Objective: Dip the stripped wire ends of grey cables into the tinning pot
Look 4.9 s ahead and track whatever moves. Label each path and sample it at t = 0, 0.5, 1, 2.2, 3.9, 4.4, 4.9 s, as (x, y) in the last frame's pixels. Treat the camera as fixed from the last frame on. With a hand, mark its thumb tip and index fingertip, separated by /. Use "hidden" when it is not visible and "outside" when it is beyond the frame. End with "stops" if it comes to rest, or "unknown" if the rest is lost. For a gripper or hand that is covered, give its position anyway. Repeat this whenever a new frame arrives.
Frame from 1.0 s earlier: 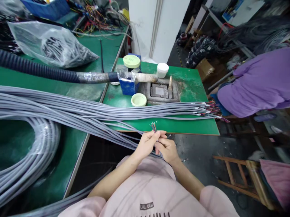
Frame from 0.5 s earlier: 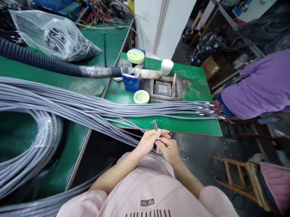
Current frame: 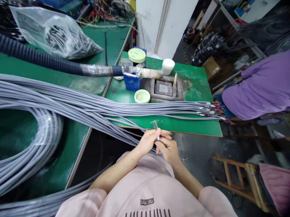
grey cable with stripped wire ends: (158, 138) (160, 138) (160, 136) (159, 135) (169, 149) (174, 150) (165, 132)
left hand: (161, 128)/(171, 134) (163, 130)/(168, 133) (157, 129)/(153, 128) (156, 127)/(157, 125) (158, 131)/(156, 128) unknown
right hand: (155, 141)/(156, 151) (157, 142)/(157, 151) (157, 140)/(156, 147) (156, 139)/(154, 145) (160, 136)/(161, 137) (162, 133)/(165, 141) (160, 131)/(159, 132)

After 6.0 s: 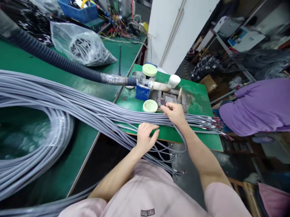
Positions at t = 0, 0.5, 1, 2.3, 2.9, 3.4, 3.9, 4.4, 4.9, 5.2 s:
grey cable with stripped wire ends: (184, 142) (182, 135) (186, 133) (191, 130) (179, 158) (175, 159) (171, 156) (171, 155) (189, 163) (185, 172)
left hand: (159, 131)/(160, 129) (158, 131)/(160, 130) (158, 131)/(160, 130) (158, 131)/(160, 130) (167, 139)/(168, 130) (170, 140)/(170, 136) (168, 136)/(163, 140) (168, 136)/(163, 140) (173, 142)/(172, 140) (169, 133)/(170, 131)
right hand: (162, 107)/(165, 114) (155, 103)/(155, 105) (161, 99)/(162, 102) (177, 97)/(177, 101) (171, 132)/(166, 138) (169, 134)/(168, 148) (168, 135)/(169, 150) (168, 135)/(168, 149) (187, 139)/(183, 148) (199, 162)/(199, 170)

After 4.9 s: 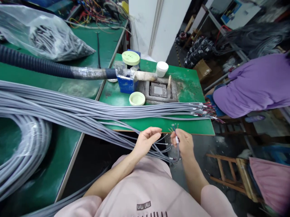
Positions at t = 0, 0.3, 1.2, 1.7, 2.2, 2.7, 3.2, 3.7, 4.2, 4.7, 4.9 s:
grey cable with stripped wire ends: (179, 152) (179, 160) hidden hidden hidden hidden hidden hidden hidden hidden hidden
grey cable with stripped wire ends: hidden hidden (170, 119) (193, 132) (162, 162) (161, 160) (160, 159) (163, 151) (162, 149) (158, 137) (161, 127)
left hand: (161, 134)/(161, 132) (158, 125)/(159, 123) (157, 122)/(156, 121) (167, 136)/(166, 133) (168, 138)/(163, 141) (158, 129)/(157, 128) (156, 126)/(153, 126) (159, 132)/(157, 135) (156, 133)/(154, 136) (146, 121)/(145, 122) (140, 118)/(140, 120)
right hand: (176, 129)/(173, 138) (192, 149)/(192, 156) (163, 127)/(159, 123) (187, 130)/(180, 133) (161, 144)/(159, 151) (160, 142)/(159, 150) (157, 143)/(158, 151) (159, 138)/(157, 144) (158, 132)/(156, 134) (146, 108)/(146, 112) (142, 95)/(144, 100)

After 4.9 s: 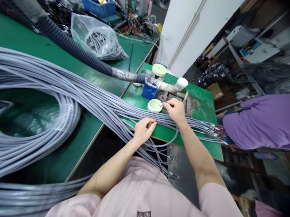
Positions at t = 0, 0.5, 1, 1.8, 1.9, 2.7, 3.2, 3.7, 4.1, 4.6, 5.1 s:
grey cable with stripped wire ends: (175, 137) (173, 135) (178, 130) (178, 127) (178, 127) (180, 131) (176, 148) (174, 155) (171, 158) (168, 165) (167, 168)
left hand: (157, 123)/(157, 125) (158, 125)/(158, 126) (157, 125)/(158, 126) (157, 124)/(158, 126) (157, 124)/(158, 126) (158, 125)/(158, 126) (171, 129)/(170, 123) (174, 135)/(173, 134) (170, 134)/(173, 132) (179, 149)/(177, 153) (180, 151)/(178, 155)
right hand: (164, 103)/(164, 108) (158, 102)/(159, 105) (179, 99)/(179, 104) (178, 101)/(178, 103) (178, 101)/(178, 103) (181, 102)/(182, 107) (173, 123)/(175, 132) (175, 133)/(172, 127) (172, 137)/(171, 128) (176, 134)/(174, 139) (177, 138)/(171, 140)

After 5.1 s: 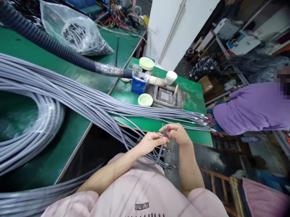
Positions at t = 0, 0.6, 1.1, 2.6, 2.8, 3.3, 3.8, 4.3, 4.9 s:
grey cable with stripped wire ends: (158, 158) (159, 151) (159, 150) (181, 127) (174, 121) (169, 117) (167, 117) (178, 112) (174, 109)
left hand: (169, 140)/(168, 145) (166, 137)/(163, 138) (160, 130)/(160, 131) (130, 109)/(131, 109) stops
right hand: (166, 129)/(162, 131) (162, 124)/(162, 127) (164, 123)/(162, 124) (172, 96)/(167, 94) (160, 91)/(155, 92) (153, 90)/(150, 90) (151, 91)/(149, 92) (175, 86)/(173, 87) (175, 88)/(174, 89)

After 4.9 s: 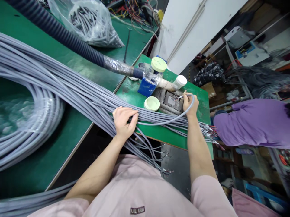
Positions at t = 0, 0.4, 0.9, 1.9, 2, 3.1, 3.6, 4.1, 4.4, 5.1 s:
grey cable with stripped wire ends: (180, 116) (186, 120) (184, 173) (169, 181) stops
left hand: (137, 114)/(138, 113) (137, 114)/(138, 113) (169, 141)/(171, 137) (170, 144)/(167, 149) (170, 144)/(167, 149) (168, 141)/(168, 144) (166, 138)/(166, 146) (168, 139)/(165, 148) stops
right hand: (185, 95)/(183, 95) (188, 97)/(185, 96) (178, 150)/(181, 148) (166, 161)/(169, 156) (165, 161)/(168, 156) (164, 159)/(167, 156) (163, 159)/(167, 157) stops

